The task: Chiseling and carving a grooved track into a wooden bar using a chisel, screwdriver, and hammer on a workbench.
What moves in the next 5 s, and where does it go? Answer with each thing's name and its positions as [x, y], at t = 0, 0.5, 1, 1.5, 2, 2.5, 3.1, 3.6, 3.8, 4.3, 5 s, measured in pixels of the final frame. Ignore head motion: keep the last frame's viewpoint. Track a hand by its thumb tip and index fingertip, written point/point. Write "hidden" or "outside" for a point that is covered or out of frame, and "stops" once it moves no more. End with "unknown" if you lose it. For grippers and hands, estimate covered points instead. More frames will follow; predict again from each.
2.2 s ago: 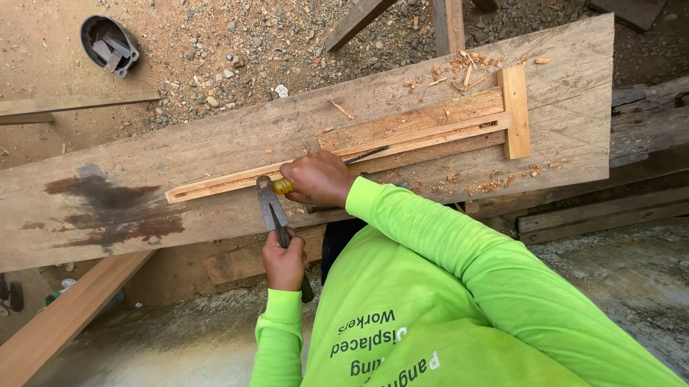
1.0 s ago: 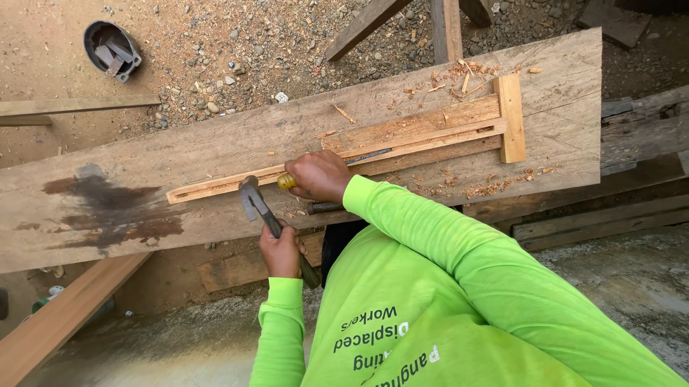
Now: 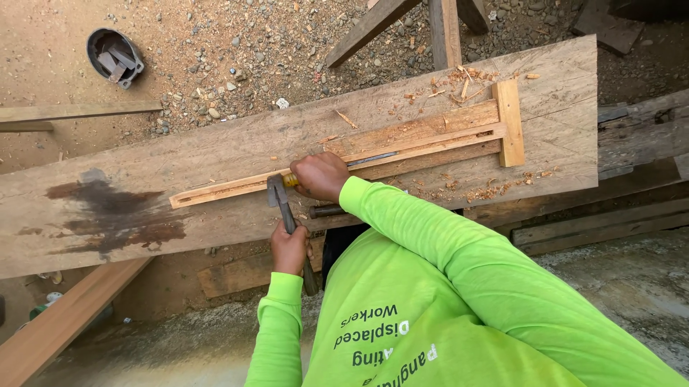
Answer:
claw hammer: [289, 220] [277, 224] [288, 225] [294, 221] [282, 224] [262, 233] [260, 215] [281, 211] [280, 209] [280, 210] [285, 211]
left hand: [297, 225]/[294, 225] [298, 230]/[295, 230] [307, 233]/[303, 231] [306, 229]/[302, 228] [303, 232]/[300, 232] [283, 241]/[280, 237] [285, 226]/[281, 220] [296, 223]/[294, 214] [296, 221]/[291, 217] [294, 220]/[291, 218] [302, 220]/[298, 219]
right hand: [300, 186]/[306, 173] [295, 192]/[302, 176] [298, 192]/[304, 179] [303, 183]/[309, 170] [299, 199]/[305, 184] [289, 186]/[298, 168] [288, 176]/[299, 159] [289, 176]/[300, 160] [291, 178]/[300, 163] [295, 177]/[301, 163] [298, 176]/[305, 165]

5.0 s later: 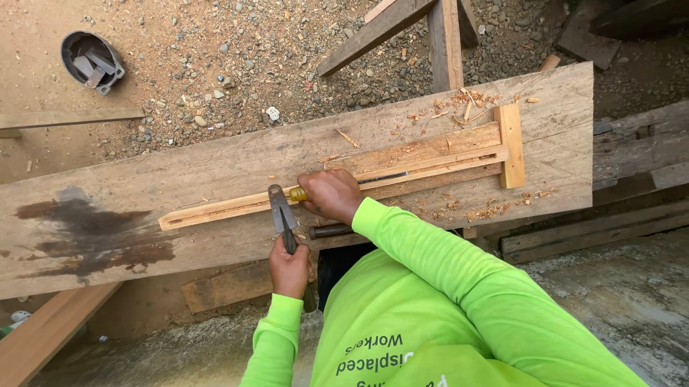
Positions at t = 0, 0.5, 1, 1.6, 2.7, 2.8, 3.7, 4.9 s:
claw hammer: [289, 236] [274, 270] [297, 287] [296, 276] [295, 268] [294, 268] [294, 264] [365, 208]
yellow-handled screwdriver: [342, 186] [410, 215] [409, 199] stops
wooden-handled chisel: [347, 229] [347, 229] [352, 238] [445, 136] [449, 146] [453, 146] [444, 160] [438, 175]
left hand: [306, 245]/[302, 245] [290, 272]/[286, 272] [310, 291]/[307, 294] [308, 280]/[305, 282] [306, 277]/[304, 270] [306, 276]/[303, 270] [306, 273]/[303, 271] [358, 232]/[345, 225]
right hand: [305, 203]/[312, 192] [370, 247]/[373, 227] [339, 255]/[331, 232] [427, 141]/[435, 127] [426, 154]/[434, 142] [427, 153]/[436, 141] [423, 171]/[429, 161] [421, 189]/[427, 173]

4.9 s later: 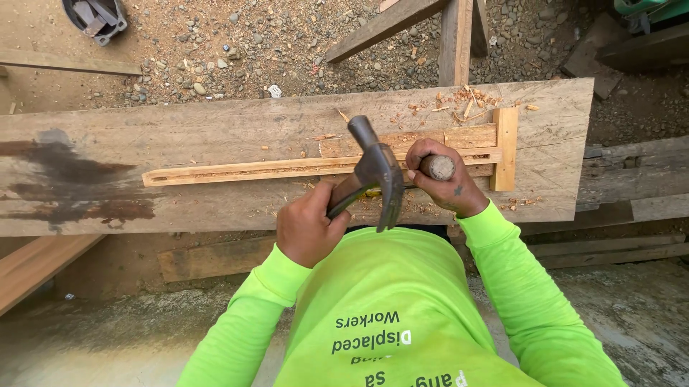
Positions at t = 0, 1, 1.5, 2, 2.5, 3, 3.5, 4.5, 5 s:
claw hammer: [353, 188] [404, 188] [347, 176] [341, 171] [353, 166] [396, 178] [403, 192] stops
wooden-handled chisel: [428, 167] [431, 157] [432, 152] [431, 146] [431, 151] [428, 165] [431, 174] hidden hidden
left hand: [343, 211]/[331, 202] [380, 212]/[370, 196] [334, 205]/[323, 196] [329, 198]/[323, 188] [340, 191]/[330, 181] [376, 201]/[367, 184] [384, 213]/[376, 194] [380, 212]/[371, 196] [388, 209]/[378, 188]
right hand: [410, 178]/[418, 162] [407, 178]/[413, 172] [411, 166]/[415, 158] [411, 161]/[414, 152] [412, 167]/[415, 156] [402, 172]/[410, 167] [409, 179]/[412, 177] [420, 167]/[421, 159] [407, 179]/[415, 173]

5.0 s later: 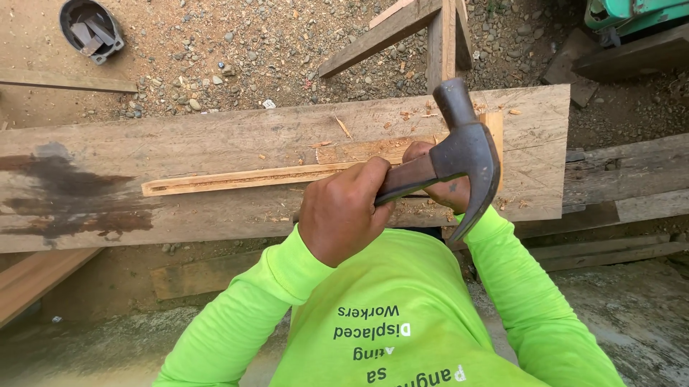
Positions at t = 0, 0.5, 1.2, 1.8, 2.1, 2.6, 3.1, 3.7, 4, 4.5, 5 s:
claw hammer: [407, 178] [401, 178] [412, 183] [407, 187] [369, 186] [306, 222] [308, 218] [357, 183] [379, 210] [369, 224] [259, 309]
wooden-handled chisel: hidden hidden hidden [438, 173] [436, 164] [423, 156] [418, 154] hidden hidden hidden [291, 219]
left hand: [391, 201]/[381, 179] [386, 203]/[378, 180] [393, 199]/[386, 183] [384, 203]/[377, 193] [356, 209]/[342, 198] [304, 244]/[299, 231] [305, 240]/[299, 231] [348, 204]/[334, 181] [359, 227]/[351, 217] [357, 248]/[345, 239] [277, 306]/[271, 305]
right hand: [406, 177]/[413, 171] [412, 163]/[415, 160] [410, 176]/[417, 172] [411, 185]/[416, 177] [414, 179]/[411, 157] [406, 167]/[407, 158] [398, 164]/[401, 156] [393, 188]/[392, 162] [386, 190]/[391, 183] [382, 205]/[385, 186] [275, 229]/[277, 211]

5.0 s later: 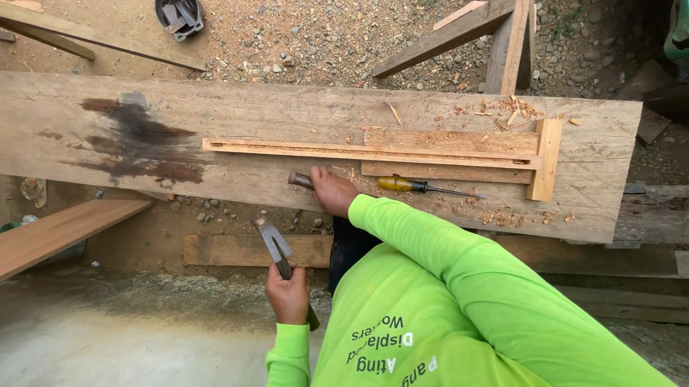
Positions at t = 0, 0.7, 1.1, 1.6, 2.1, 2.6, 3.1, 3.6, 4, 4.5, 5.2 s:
claw hammer: [283, 266] [310, 256] [327, 240] [315, 233] [320, 238] [320, 266] [314, 267] [313, 261] [315, 248] [306, 230] [307, 195]
yellow-handled screwdriver: [424, 187] [424, 187] [424, 187] [431, 178] [494, 143] [404, 144] [369, 162] [366, 149] [381, 125] [356, 162] [362, 152]
left hand: [301, 266]/[295, 264] [320, 264]/[316, 266] [335, 251]/[328, 252] [324, 248]/[319, 246] [329, 255]/[322, 255] [332, 276]/[325, 274] [326, 278]/[322, 278] [324, 271]/[321, 272] [329, 258]/[324, 258] [326, 242]/[321, 241] [322, 212]/[316, 208]
right hand: [312, 194]/[317, 178] [405, 196]/[409, 179] [444, 205]/[452, 178] [434, 186]/[433, 172] [475, 151]/[478, 135] [383, 150]/[396, 140] [340, 179]/[345, 163] [343, 160]/[345, 149] [349, 131]/[358, 128] [335, 175]/[330, 155] [325, 159]/[336, 143]

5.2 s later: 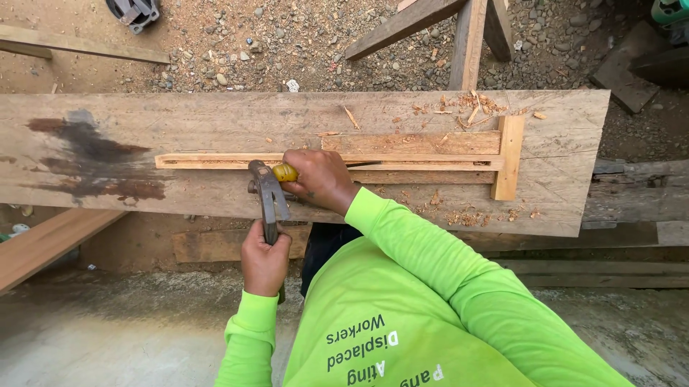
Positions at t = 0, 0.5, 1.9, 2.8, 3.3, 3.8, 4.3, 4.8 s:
claw hammer: [270, 219] [253, 207] [263, 209] stops
left hand: [286, 235]/[281, 232] [276, 222]/[271, 222] [277, 217]/[273, 216] [280, 216]/[275, 213] stops
right hand: [281, 185]/[291, 168] [279, 180]/[293, 166] [277, 179]/[286, 165] [279, 176]/[287, 164] [282, 177]/[289, 163] [283, 174]/[290, 161] [286, 172]/[292, 161] [290, 171]/[295, 161]

